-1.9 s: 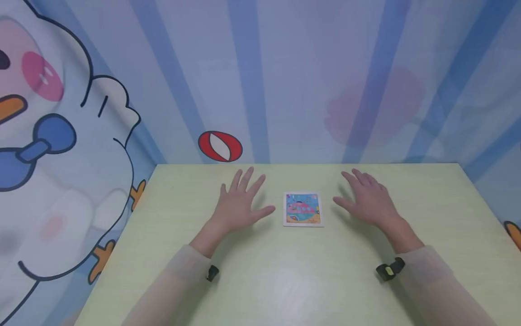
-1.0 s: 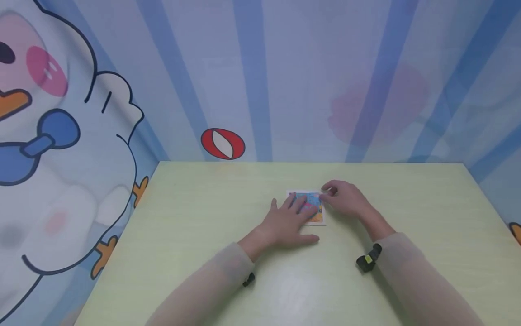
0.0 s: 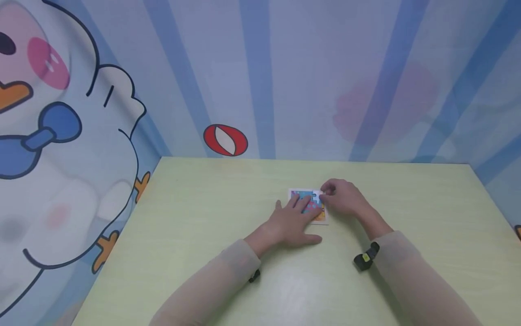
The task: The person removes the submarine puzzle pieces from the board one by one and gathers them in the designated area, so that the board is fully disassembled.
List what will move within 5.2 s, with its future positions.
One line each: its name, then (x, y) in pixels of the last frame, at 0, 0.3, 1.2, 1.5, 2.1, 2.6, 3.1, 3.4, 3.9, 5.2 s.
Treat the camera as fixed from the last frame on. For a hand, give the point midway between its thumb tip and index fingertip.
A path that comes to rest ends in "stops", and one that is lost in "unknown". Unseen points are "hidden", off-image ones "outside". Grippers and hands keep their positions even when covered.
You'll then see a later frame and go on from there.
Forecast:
blue corner puzzle piece with pink spot: (318, 196) (317, 194) (329, 193) (344, 194) (373, 197) (375, 199) (374, 199) (374, 199) hidden (375, 199)
right hand: (316, 191) (317, 189) (327, 186) (341, 187) (367, 190) (369, 191) (369, 191) (368, 190) (349, 190) (310, 194)

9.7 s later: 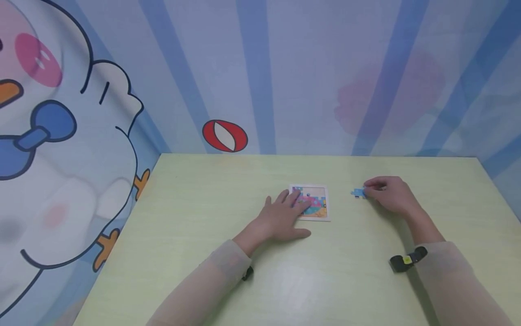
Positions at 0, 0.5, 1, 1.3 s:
right hand: (356, 185) (352, 184) (335, 187) (321, 187)

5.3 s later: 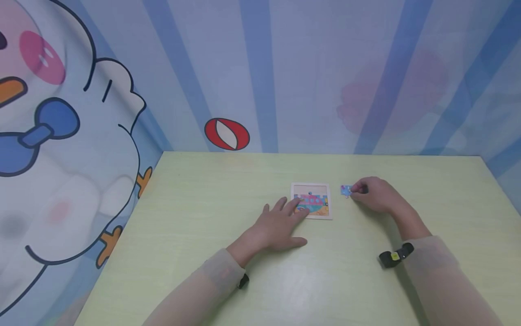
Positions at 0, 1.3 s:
right hand: (344, 191) (320, 196)

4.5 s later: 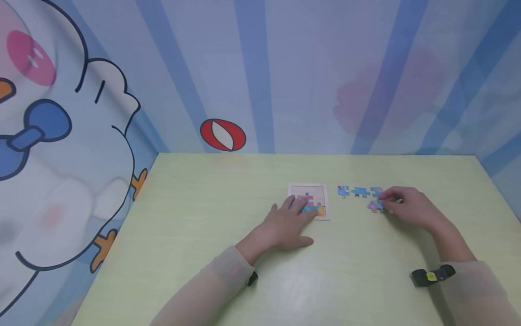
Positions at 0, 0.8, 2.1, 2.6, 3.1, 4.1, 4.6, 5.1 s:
right hand: (370, 198) (374, 198) (352, 194) (324, 193) (307, 196) (307, 197) (307, 194) (307, 192)

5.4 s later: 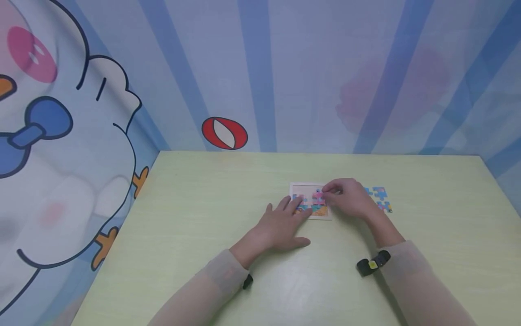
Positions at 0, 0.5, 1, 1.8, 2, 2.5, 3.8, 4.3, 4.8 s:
pink puzzle piece: (319, 197) (347, 202) (364, 204) (364, 206) (363, 205) hidden (364, 205) stops
right hand: (317, 191) (344, 193) (358, 197) (360, 198) (359, 196) (344, 194) (299, 197) stops

